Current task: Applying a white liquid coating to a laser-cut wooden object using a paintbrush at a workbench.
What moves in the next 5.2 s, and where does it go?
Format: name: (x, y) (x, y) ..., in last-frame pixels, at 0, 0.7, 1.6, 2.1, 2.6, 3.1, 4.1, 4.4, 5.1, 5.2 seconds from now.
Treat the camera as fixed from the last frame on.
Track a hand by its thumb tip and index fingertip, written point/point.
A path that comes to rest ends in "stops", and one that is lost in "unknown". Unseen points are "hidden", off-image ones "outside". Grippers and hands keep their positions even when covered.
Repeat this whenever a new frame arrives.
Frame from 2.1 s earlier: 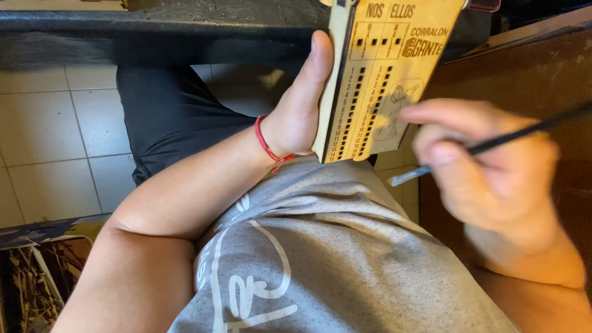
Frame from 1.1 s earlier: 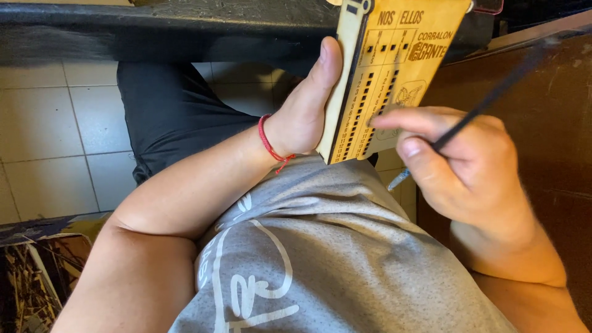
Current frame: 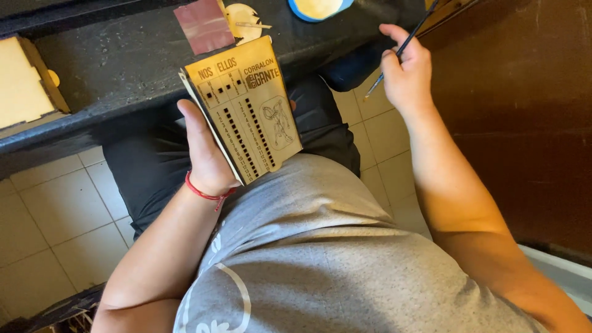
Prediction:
engraved wooden scoreboard box: (244, 111) (202, 131) (229, 119) (228, 120) (226, 116) (230, 113) (227, 109) (232, 109) (228, 113) (229, 115)
black-handled paintbrush: (409, 39) (373, 35) (330, 119) (324, 140) (334, 149) (329, 149) (332, 148) (326, 119) (350, 145) (338, 118)
left hand: (181, 106)/(266, 74) (131, 130)/(217, 84) (161, 121)/(239, 93) (165, 121)/(239, 87) (159, 113)/(236, 84) (165, 109)/(238, 83) (163, 108)/(239, 82) (163, 106)/(243, 79) (158, 113)/(242, 81) (158, 115)/(246, 88)
right hand: (391, 53)/(379, 28) (370, 26)/(346, 37) (285, 145)/(286, 137) (278, 149)/(284, 148) (299, 166)/(297, 162) (294, 167)/(296, 156) (290, 168)/(297, 149) (296, 137)/(302, 122) (310, 163)/(312, 146) (292, 135)/(298, 129)

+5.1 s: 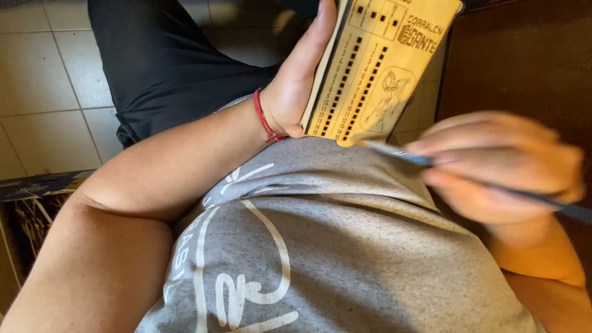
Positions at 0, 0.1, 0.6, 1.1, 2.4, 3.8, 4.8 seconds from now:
engraved wooden scoreboard box: (375, 61) (375, 63) (376, 68) (368, 68) (366, 42) (379, 36) (370, 24)
black-handled paintbrush: (481, 180) (493, 146) (504, 136) (505, 188) outside outside (497, 114)
left hand: (323, 6)/(408, 42) (321, 8)/(410, 51) (323, 12)/(411, 54) (316, 9)/(403, 57) outside/(418, 17) outside/(423, 27) outside/(407, 14)
right hand: (416, 167)/(436, 153) (423, 128)/(437, 126) (449, 112)/(471, 110) (411, 178)/(425, 167) outside (588, 40)/(588, 54) (495, 122)/(498, 112)

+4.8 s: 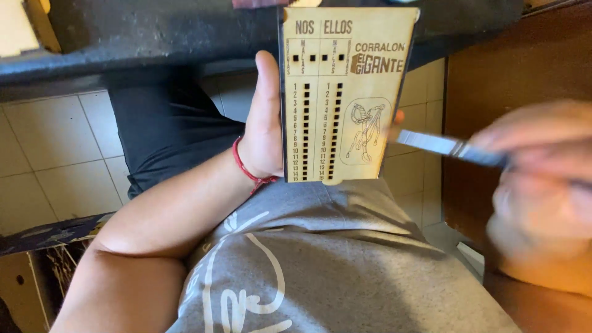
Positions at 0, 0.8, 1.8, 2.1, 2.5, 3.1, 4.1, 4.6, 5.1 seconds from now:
engraved wooden scoreboard box: (342, 94) (351, 86) (336, 77) (335, 81) (336, 82) (344, 84) (350, 101) (353, 109) (357, 116)
black-handled paintbrush: (523, 165) (523, 120) (540, 154) (536, 150) (520, 145) (539, 116) (585, 86) (517, 56) (489, 149)
left hand: (259, 60)/(386, 65) (269, 55)/(384, 53) (247, 37)/(383, 35) (249, 42)/(381, 45) (246, 43)/(378, 46) (267, 57)/(380, 58) (284, 68)/(389, 77) (296, 76)/(387, 85) (302, 80)/(391, 92)
right hand: (521, 178)/(525, 160) (485, 136)/(487, 120) (497, 159)/(498, 161) (541, 164)/(496, 157) (503, 149)/(485, 144) (489, 125)/(460, 128) (498, 117)/(485, 102) (449, 74)/(471, 70) (404, 128)/(407, 133)

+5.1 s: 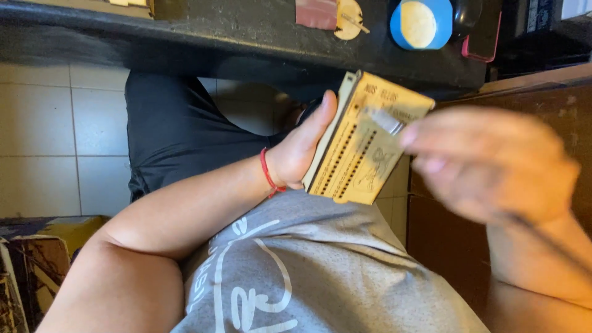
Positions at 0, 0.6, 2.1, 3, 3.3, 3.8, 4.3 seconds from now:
engraved wooden scoreboard box: (364, 139) (363, 126) (349, 138) (372, 112) (369, 109) (349, 97) (373, 39)
black-handled paintbrush: (481, 190) (467, 223) (397, 147) (406, 126) (418, 131) (450, 90) (475, 57)
left hand: (327, 96)/(393, 125) (320, 87)/(391, 112) (315, 99)/(320, 87) (353, 177)/(331, 77) (333, 169)/(334, 78) (309, 153)/(326, 83) (338, 93)/(349, 51)
right hand: (419, 161)/(421, 165) (401, 198)/(423, 201) (367, 159)/(365, 134) (386, 129)/(385, 113) (398, 140)/(388, 109) (473, 49)/(465, 59) (449, 42)/(450, 37)

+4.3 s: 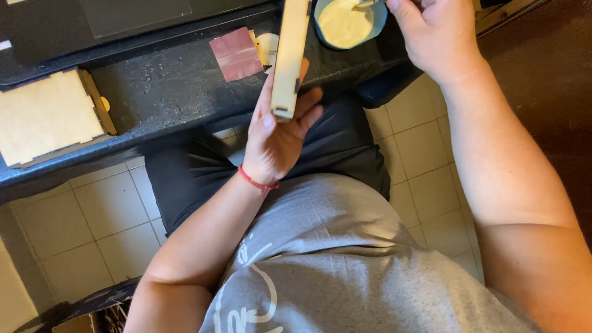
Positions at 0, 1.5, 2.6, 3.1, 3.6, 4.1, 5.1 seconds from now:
engraved wooden scoreboard box: (292, 48) (309, 22) (308, 21) (311, 27) (309, 67) (290, 96) (290, 110)
black-handled paintbrush: (430, 0) outside outside outside (462, 83) (429, 292) (438, 280)
left hand: (273, 117)/(285, 64) (295, 76)/(291, 30) (293, 75)/(291, 30) (299, 94)/(286, 35) (290, 152)/(279, 66) (279, 184)/(260, 86) (277, 197)/(259, 95)
right hand: outside outside (383, 2)/(393, 5) outside (411, 71)/(429, 54) (356, 242)/(368, 235) (375, 240)/(384, 245)

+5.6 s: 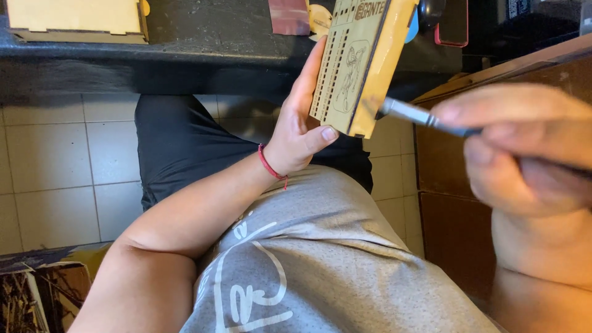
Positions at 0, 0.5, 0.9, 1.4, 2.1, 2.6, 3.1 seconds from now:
engraved wooden scoreboard box: (363, 57) (361, 59) (359, 60) (359, 61) (361, 62) (370, 69) (368, 71)
black-handled paintbrush: (504, 146) (493, 163) (497, 171) (494, 178) (474, 194) (521, 108) (545, 82)
left hand: (332, 129)/(323, 41) (333, 128)/(324, 41) (332, 129)/(324, 41) (327, 132)/(323, 41) (328, 132)/(323, 40) (331, 143)/(330, 47) (330, 145)/(330, 50)
right hand: (465, 142)/(485, 129) (444, 159)/(462, 153) (458, 166)/(471, 149) (455, 173)/(467, 165) (435, 194)/(449, 178) (493, 106)/(519, 92) (513, 84)/(540, 72)

